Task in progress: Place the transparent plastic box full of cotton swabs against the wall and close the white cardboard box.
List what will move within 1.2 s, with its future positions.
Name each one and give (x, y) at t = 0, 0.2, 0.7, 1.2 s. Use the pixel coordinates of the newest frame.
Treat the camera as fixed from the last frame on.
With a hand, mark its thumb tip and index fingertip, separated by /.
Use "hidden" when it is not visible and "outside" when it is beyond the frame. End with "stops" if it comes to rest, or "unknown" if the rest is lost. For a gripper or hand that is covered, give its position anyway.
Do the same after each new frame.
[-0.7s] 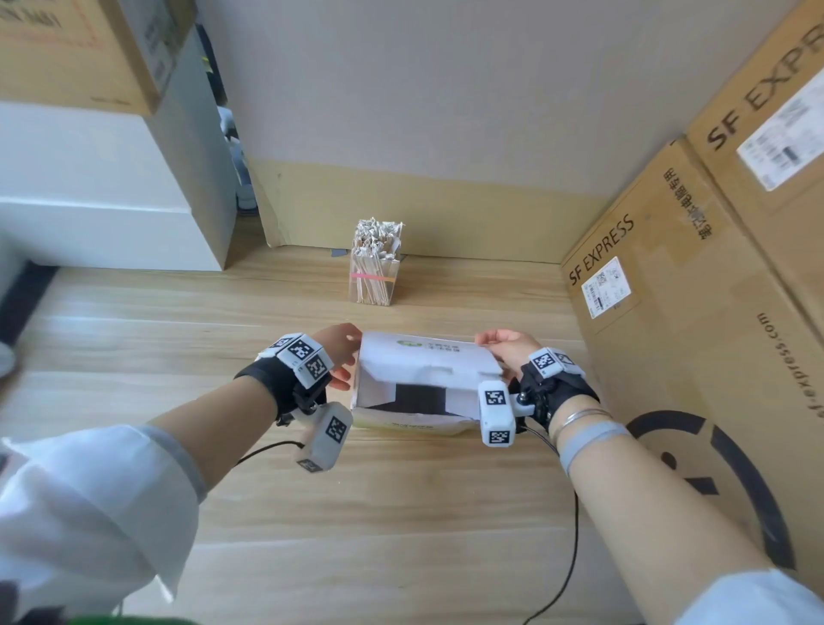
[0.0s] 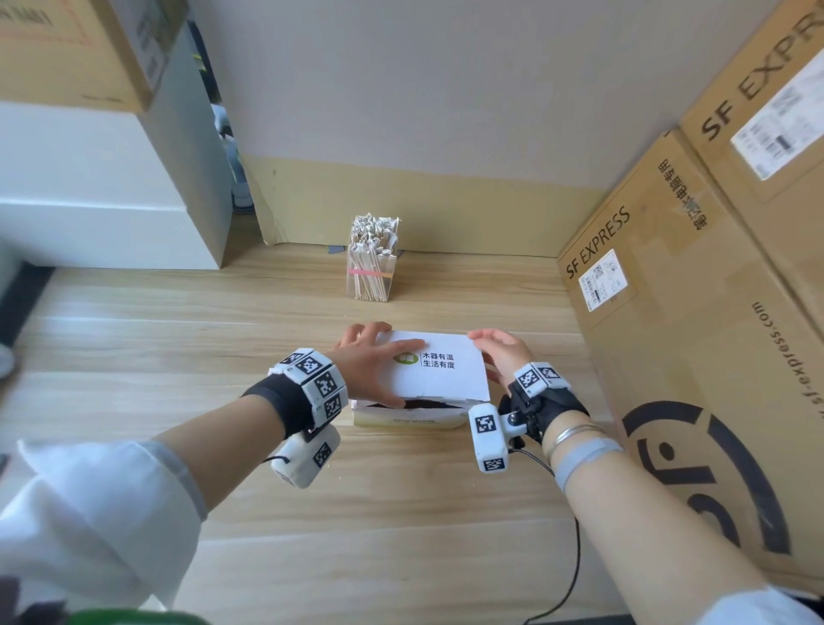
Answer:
white cardboard box with green logo: (420, 378) (419, 377) (437, 354) (465, 272)
left hand: (405, 405)/(422, 341) (409, 391)/(409, 338) (419, 356)/(411, 310) (437, 273)/(434, 247)
right hand: (472, 346)/(466, 340) (459, 350)/(463, 335) (475, 333)/(483, 322) (507, 273)/(520, 247)

